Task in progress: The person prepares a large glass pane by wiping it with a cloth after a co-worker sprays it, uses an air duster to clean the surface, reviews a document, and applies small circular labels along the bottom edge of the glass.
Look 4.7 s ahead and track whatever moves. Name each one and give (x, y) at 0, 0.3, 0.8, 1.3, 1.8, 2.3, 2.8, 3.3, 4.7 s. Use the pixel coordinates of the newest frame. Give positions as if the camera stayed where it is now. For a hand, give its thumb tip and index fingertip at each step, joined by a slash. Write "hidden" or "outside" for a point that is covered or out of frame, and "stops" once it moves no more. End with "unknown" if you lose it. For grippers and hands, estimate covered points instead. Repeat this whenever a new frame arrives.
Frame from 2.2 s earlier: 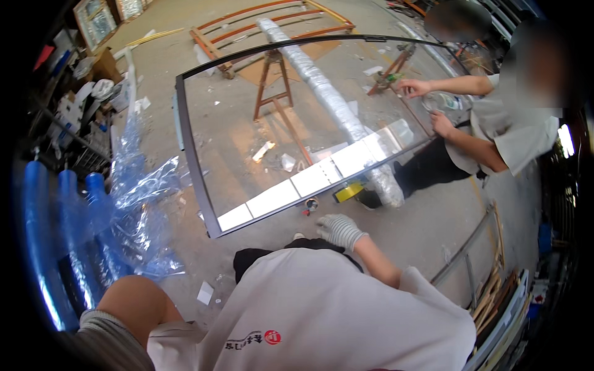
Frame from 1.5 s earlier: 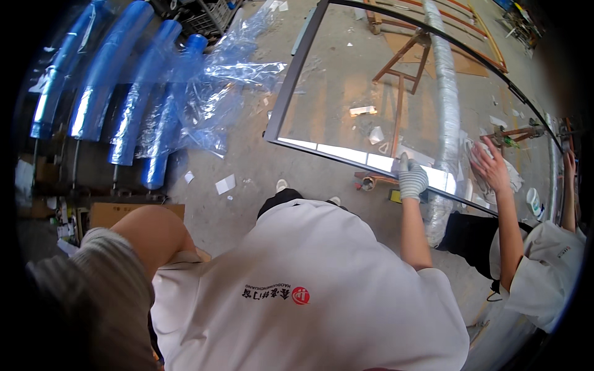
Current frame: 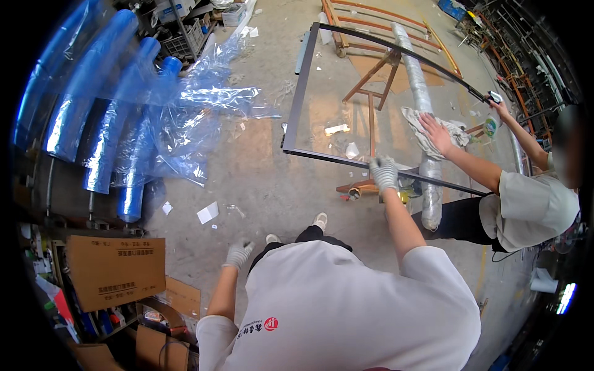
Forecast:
left hand: (253, 244)/(248, 241) (248, 253)/(246, 253) (240, 249)/(237, 251) (171, 247)/(197, 209) unknown
right hand: (370, 159)/(376, 160) (305, 194)/(309, 187) (338, 235)/(342, 233) (299, 204)/(302, 201) (288, 219)/(290, 214) (228, 229)/(230, 223) (197, 216)/(201, 212) (140, 239)/(144, 236) (126, 265)/(130, 263)

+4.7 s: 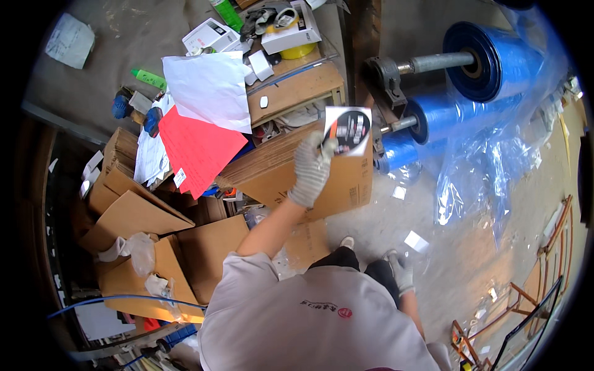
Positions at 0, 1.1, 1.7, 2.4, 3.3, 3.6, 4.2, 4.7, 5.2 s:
large round black sticker: (348, 131) (382, 230) (380, 220) (379, 221) (422, 245) (446, 251) (447, 237) (319, 211) (276, 231)
white square sticker sheet: hidden hidden hidden hidden hidden (453, 263) (462, 247) (360, 192) (277, 142)
left hand: (336, 140)/(333, 142) (208, 160)/(216, 159) (371, 215)/(384, 197) (383, 233)/(382, 202) (432, 246)/(434, 235) (457, 247)/(453, 243) (452, 228)/(449, 224) (305, 198)/(317, 201) (263, 231)/(268, 230)
right hand: (390, 257)/(390, 256) (382, 240)/(388, 231) (363, 249)/(396, 207) (371, 255)/(386, 218) (421, 259)/(421, 240) (455, 260)/(450, 248) (459, 255)/(458, 243) (362, 202)/(361, 204) (284, 150)/(286, 154)

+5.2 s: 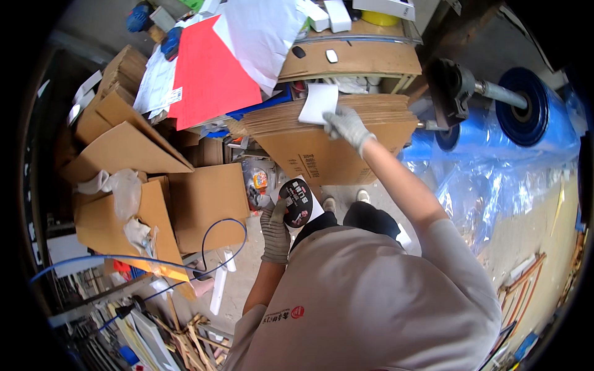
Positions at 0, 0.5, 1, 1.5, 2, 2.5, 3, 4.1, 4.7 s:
large round black sticker: (297, 202) (300, 216) (293, 223) (295, 230) (285, 230) (285, 229) (301, 204) (393, 354) outside
strip of small circular labels: hidden hidden hidden hidden hidden hidden (374, 132) (393, 364) outside
left hand: (283, 200)/(287, 198) (286, 218)/(292, 216) (282, 227)/(288, 227) (285, 236)/(289, 232) (275, 236)/(280, 231) (276, 234)/(280, 237) (290, 208)/(292, 206) (396, 352)/(398, 353) outside
right hand: (323, 114)/(324, 119) (340, 91)/(348, 74) (357, 75)/(355, 65) (336, 91)/(331, 84) (364, 66)/(366, 61) (351, 85)/(345, 73) (372, 144)/(369, 140) (384, 366)/(389, 365) outside

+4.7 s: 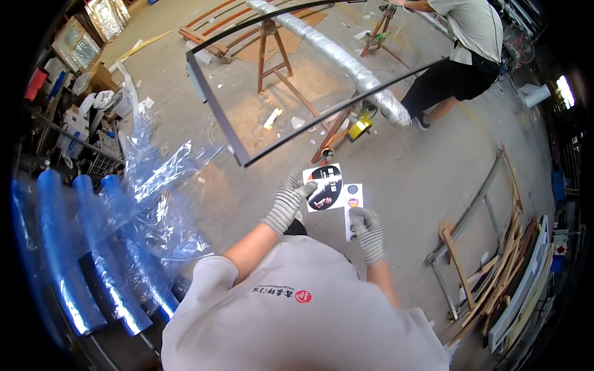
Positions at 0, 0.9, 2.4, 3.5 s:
large round black sticker: (323, 187) (316, 74) (285, 88) (286, 96)
strip of small circular labels: (354, 210) (307, 60) (301, 87) hidden
left hand: (317, 182)/(311, 166) (315, 90)/(314, 90) (300, 96)/(300, 94) (282, 110)/(292, 114)
right hand: (356, 216)/(352, 211) (317, 62)/(314, 67) (307, 91)/(304, 91) (310, 99)/(304, 94)

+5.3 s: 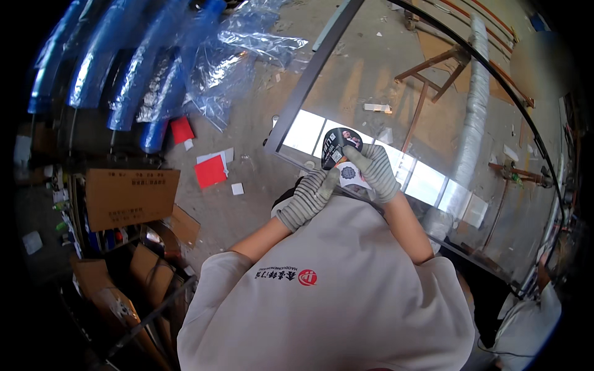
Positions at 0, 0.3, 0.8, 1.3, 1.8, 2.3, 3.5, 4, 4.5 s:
large round black sticker: (340, 147) (319, 138) (304, 139) (302, 141) (305, 142) hidden (319, 149) (319, 149) hidden
strip of small circular labels: (351, 174) (334, 161) (325, 161) (321, 162) (330, 159) (364, 190) (191, 84) (217, 13) outside
left hand: (338, 176)/(336, 174) (298, 179)/(294, 166) (303, 179)/(297, 160) (302, 173)/(296, 156) (309, 175)/(299, 155) (337, 164)/(343, 134) (177, 84)/(186, 87) (208, 17)/(213, 16) outside
right hand: (348, 149)/(344, 159) (330, 140)/(331, 148) (317, 142)/(327, 149) (315, 144)/(323, 150) (322, 142)/(341, 144) (368, 162)/(365, 179) (196, 67)/(203, 78) (217, 17)/(224, 8) outside

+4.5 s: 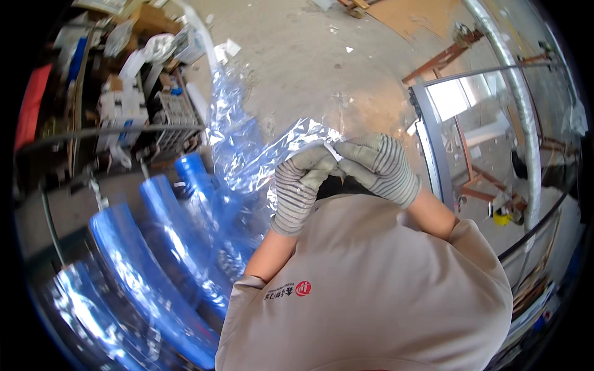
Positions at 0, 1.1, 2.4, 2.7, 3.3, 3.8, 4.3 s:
strip of small circular labels: (332, 153) outside hidden outside hidden (543, 36) (552, 56)
left hand: (331, 166)/(334, 154) outside unknown
right hand: (344, 166)/(339, 148) outside unknown

